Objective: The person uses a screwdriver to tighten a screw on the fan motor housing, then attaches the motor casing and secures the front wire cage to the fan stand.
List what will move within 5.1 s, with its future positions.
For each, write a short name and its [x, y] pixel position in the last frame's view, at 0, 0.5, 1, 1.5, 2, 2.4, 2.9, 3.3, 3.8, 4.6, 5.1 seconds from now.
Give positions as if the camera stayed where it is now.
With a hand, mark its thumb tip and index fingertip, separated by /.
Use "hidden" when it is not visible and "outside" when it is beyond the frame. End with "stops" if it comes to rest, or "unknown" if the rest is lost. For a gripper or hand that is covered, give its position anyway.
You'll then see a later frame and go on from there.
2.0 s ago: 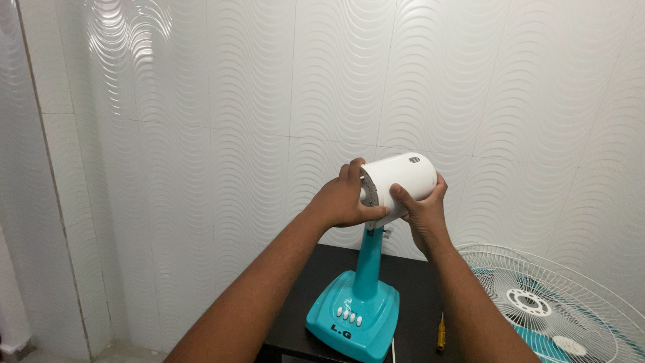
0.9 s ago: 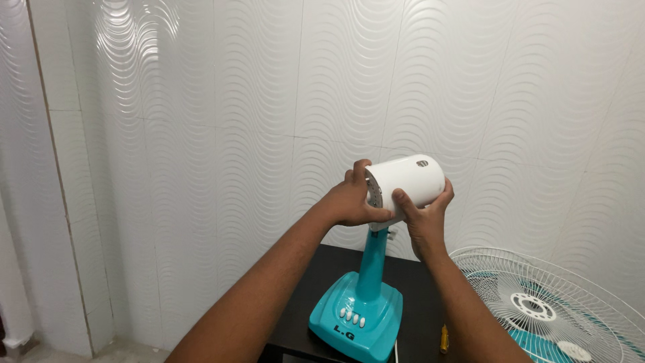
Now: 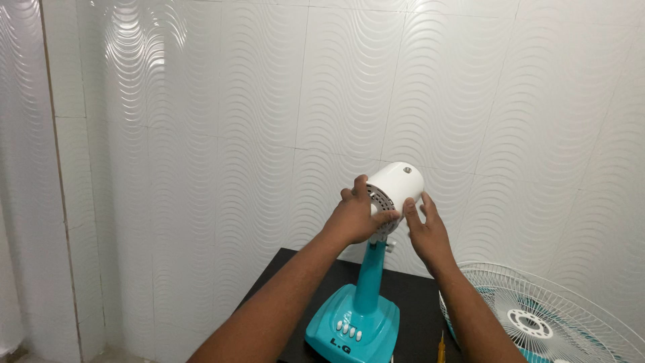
left hand: [397, 215]/[359, 176] [364, 200]/[360, 179] [374, 211]/[355, 178] [347, 175]/[338, 182] [359, 179]/[335, 184] [364, 186]/[324, 186] [345, 165]/[346, 174] [351, 164]/[332, 172] [346, 169]/[359, 174] [348, 168]/[359, 177] [346, 171]/[355, 179]
right hand: [410, 198]/[428, 191] [389, 204]/[397, 182] [395, 209]/[402, 186] [397, 207]/[407, 188] [352, 227]/[415, 187] [347, 222]/[399, 187] [355, 227]/[399, 185] [354, 231]/[400, 186] [353, 228]/[404, 182] [352, 229]/[400, 177] [360, 207]/[398, 180]

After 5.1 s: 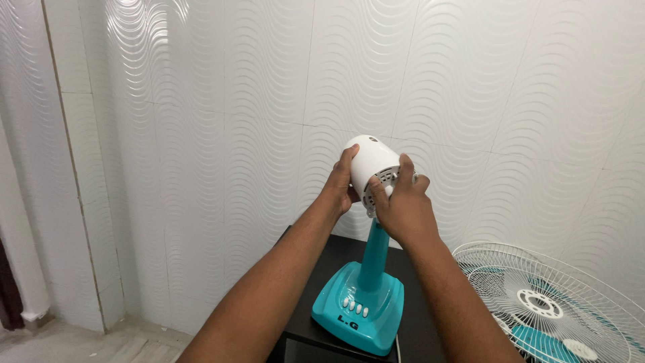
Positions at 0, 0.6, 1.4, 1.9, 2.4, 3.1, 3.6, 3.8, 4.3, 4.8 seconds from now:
left hand: [355, 146]/[364, 155] [355, 142]/[376, 153] [358, 143]/[378, 157] [359, 142]/[382, 159] [357, 142]/[378, 158] [356, 140]/[356, 144] [404, 186]/[398, 161] [402, 186]/[397, 162] [394, 184]/[393, 154] [414, 191]/[392, 151]
right hand: [370, 184]/[411, 156] [374, 181]/[404, 166] [366, 185]/[387, 157] [364, 184]/[387, 160] [365, 183]/[386, 157] [369, 183]/[406, 163] [398, 183]/[410, 166] [399, 181]/[409, 164] [394, 185]/[412, 166] [395, 191]/[412, 168]

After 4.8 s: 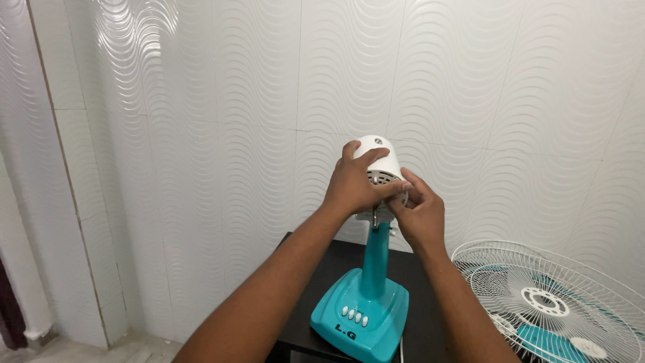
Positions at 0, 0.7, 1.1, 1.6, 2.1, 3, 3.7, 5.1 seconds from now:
left hand: [408, 195]/[384, 154] [404, 200]/[395, 159] [406, 200]/[391, 159] [413, 216]/[389, 160] [415, 215]/[387, 157] [405, 203]/[388, 156] [395, 189]/[388, 162] [374, 230]/[363, 203]
right hand: [388, 195]/[405, 171] [407, 151]/[404, 149] [405, 151]/[398, 154] [403, 151]/[395, 158] [406, 151]/[419, 156] [409, 151]/[428, 157] [414, 160]/[420, 149] [367, 298]/[394, 275]

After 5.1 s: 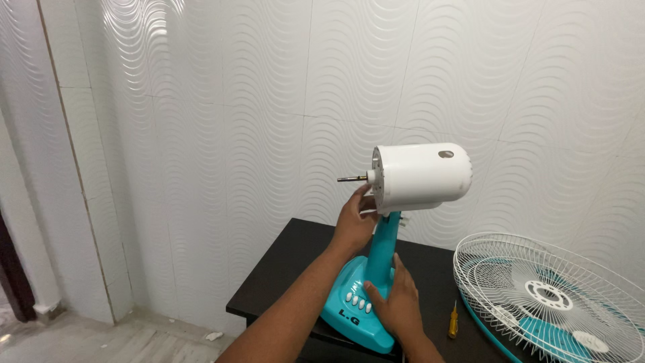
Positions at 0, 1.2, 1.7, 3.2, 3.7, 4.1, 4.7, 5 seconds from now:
left hand: [381, 211]/[370, 185] [405, 208]/[368, 166] [413, 197]/[359, 178] [380, 282]/[362, 254] [362, 294]/[362, 286] [357, 298]/[347, 270] [356, 299]/[354, 290] [360, 301]/[358, 286]
right hand: [372, 277]/[398, 256] [375, 291]/[394, 271] [376, 292]/[393, 272] [381, 291]/[404, 271] [377, 295]/[402, 276] [368, 300]/[396, 273] stops

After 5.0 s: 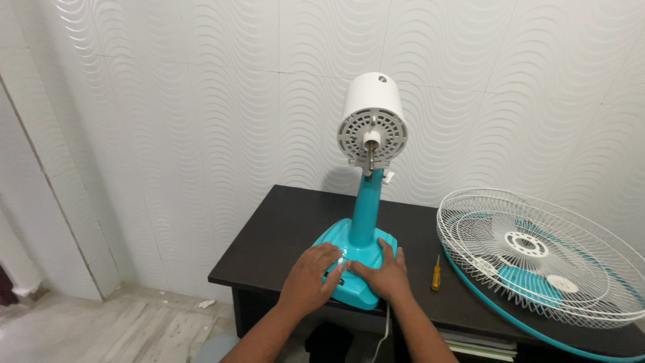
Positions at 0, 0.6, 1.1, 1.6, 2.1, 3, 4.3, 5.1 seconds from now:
teal fan stand with white motor housing: [368, 198] [365, 195] [364, 196] [365, 201] [355, 203] [319, 190] [278, 231] [291, 234]
left hand: [341, 266]/[338, 252] [358, 300]/[337, 258] [363, 247]/[336, 216] [393, 173]/[363, 160] [376, 156]/[364, 154] [378, 174]/[366, 165] [341, 261]/[331, 242] [346, 269]/[347, 247]
right hand: [346, 265]/[383, 238] [357, 259]/[381, 240] [358, 263]/[380, 242] [357, 272]/[374, 244] [358, 287]/[366, 247] [367, 276]/[384, 233] [361, 272]/[403, 234] [370, 267]/[415, 240]

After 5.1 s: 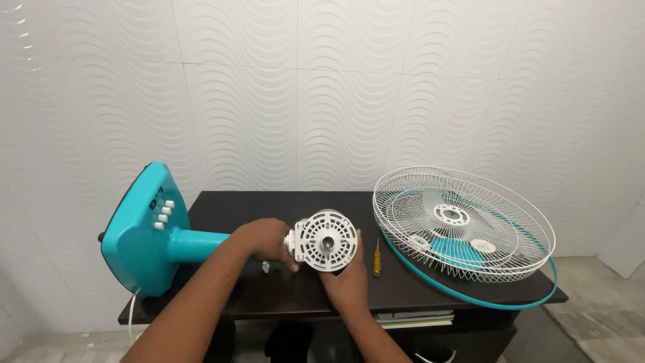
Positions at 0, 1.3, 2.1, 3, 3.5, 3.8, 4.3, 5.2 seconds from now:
teal fan stand with white motor housing: [227, 247] [226, 248] [220, 249] [201, 258] [200, 256] [196, 254] [203, 253] [202, 242]
white wire fan cage with open hub: [451, 215] [453, 211] [449, 202] [439, 180] [331, 141] [311, 161] [291, 170] [300, 196]
left hand: [293, 273]/[292, 248] [294, 273]/[293, 249] [292, 274]/[294, 249] [276, 260]/[269, 259] [275, 256]/[270, 240] [278, 255]/[275, 252] [275, 208]/[269, 186] [272, 212]/[271, 182]
right hand: [318, 266]/[358, 230] [431, 244]/[444, 244] [434, 240]/[445, 239] [422, 239]/[435, 236] [360, 250]/[361, 233] [344, 257]/[353, 244] [342, 260]/[352, 248] [355, 277]/[356, 261]

